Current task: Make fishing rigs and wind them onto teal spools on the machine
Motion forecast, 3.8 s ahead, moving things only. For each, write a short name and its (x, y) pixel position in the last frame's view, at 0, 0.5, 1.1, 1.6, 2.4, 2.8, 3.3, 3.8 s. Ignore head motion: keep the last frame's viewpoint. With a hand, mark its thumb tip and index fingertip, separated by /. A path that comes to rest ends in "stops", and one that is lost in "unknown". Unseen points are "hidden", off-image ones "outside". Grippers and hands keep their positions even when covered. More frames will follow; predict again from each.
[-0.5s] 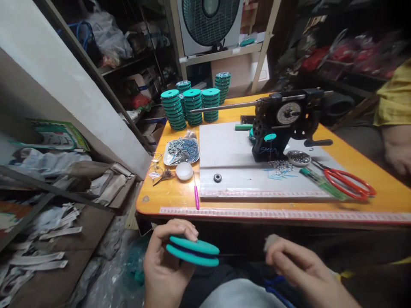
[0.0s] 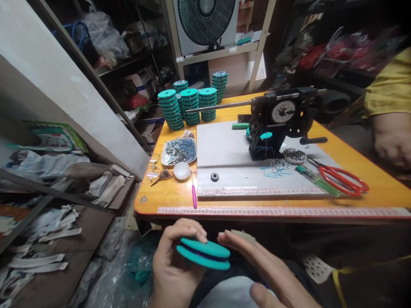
teal spool with fishing rig line: (203, 253) (198, 252) (193, 249) (200, 253) (192, 244) (201, 237) (195, 242) (193, 244)
left hand: (205, 249)/(196, 238) (203, 248)/(191, 236) (197, 246)/(187, 235) (204, 250)/(194, 239) (190, 244)/(183, 229) (201, 227)/(198, 222) (202, 241)/(187, 235) (199, 244)/(188, 239)
right hand: (242, 280)/(229, 235) (299, 251)/(296, 250) (271, 249)/(274, 258) (257, 258)/(263, 283) (233, 258)/(229, 262) (231, 250)/(225, 256) (239, 238)/(239, 246) (262, 230)/(263, 235)

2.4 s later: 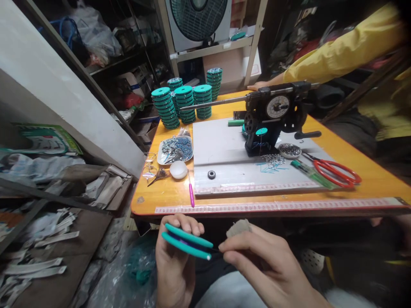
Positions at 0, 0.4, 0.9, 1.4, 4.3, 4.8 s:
teal spool with fishing rig line: (187, 242) (198, 235) (190, 240) (189, 243) hidden hidden
left hand: (185, 243)/(179, 228) (197, 226)/(195, 220) (198, 239)/(183, 233) (195, 242)/(183, 238) unknown
right hand: (229, 255)/(225, 258) (227, 247)/(221, 253) (236, 234)/(235, 243) (259, 225)/(260, 230) (228, 261)/(218, 233) unknown

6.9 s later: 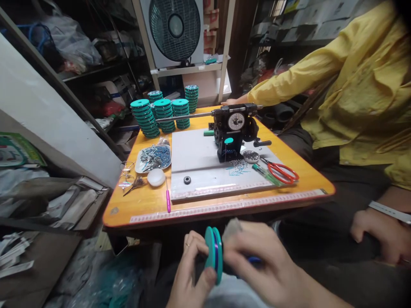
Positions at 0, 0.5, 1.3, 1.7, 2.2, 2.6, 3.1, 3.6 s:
teal spool with fishing rig line: (214, 254) (220, 259) (199, 237) (205, 242) (218, 259) (209, 243) (210, 245) (216, 251)
left hand: (213, 269)/(212, 261) (213, 279)/(216, 266) (205, 260)/(202, 252) (208, 264)/(207, 257) (216, 276)/(214, 269) (211, 258)/(205, 254) (212, 257)/(209, 258) (215, 270)/(213, 263)
right hand: (222, 251)/(227, 265) (226, 230)/(228, 245) (218, 297)/(224, 304) (219, 283)/(222, 295) (223, 258)/(227, 272) (225, 284)/(229, 299) (225, 275)/(224, 284) (227, 260)/(230, 272)

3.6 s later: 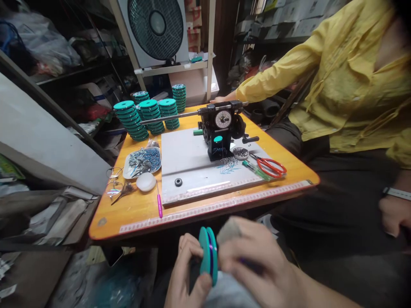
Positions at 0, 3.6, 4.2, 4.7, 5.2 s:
teal spool with fishing rig line: (209, 255) hidden (207, 248) (192, 260) (192, 234)
right hand: (219, 265)/(222, 276) (221, 231)/(220, 248) (231, 246)/(224, 252) (209, 247)/(207, 259) (229, 262)/(218, 262)

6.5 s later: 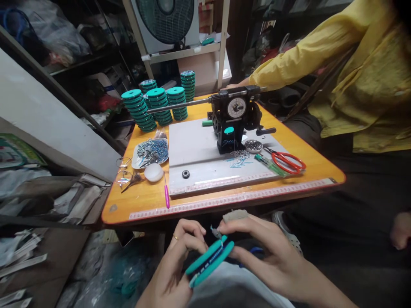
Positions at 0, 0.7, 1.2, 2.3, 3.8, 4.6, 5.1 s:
teal spool with fishing rig line: (210, 261) (196, 250) (194, 249) (210, 237) (200, 236) (201, 249) (205, 254)
left hand: (201, 263)/(208, 263) (200, 260)/(205, 246) (202, 257)/(195, 245) (207, 246)/(212, 234) (198, 227)/(197, 214) (198, 235)/(195, 213) (198, 235)/(195, 225)
right hand: (232, 249)/(222, 230) (221, 243)/(215, 239) (227, 242)/(213, 235) (217, 237)/(212, 235) (224, 215)/(213, 214) (224, 229)/(213, 234) (227, 230)/(218, 239)

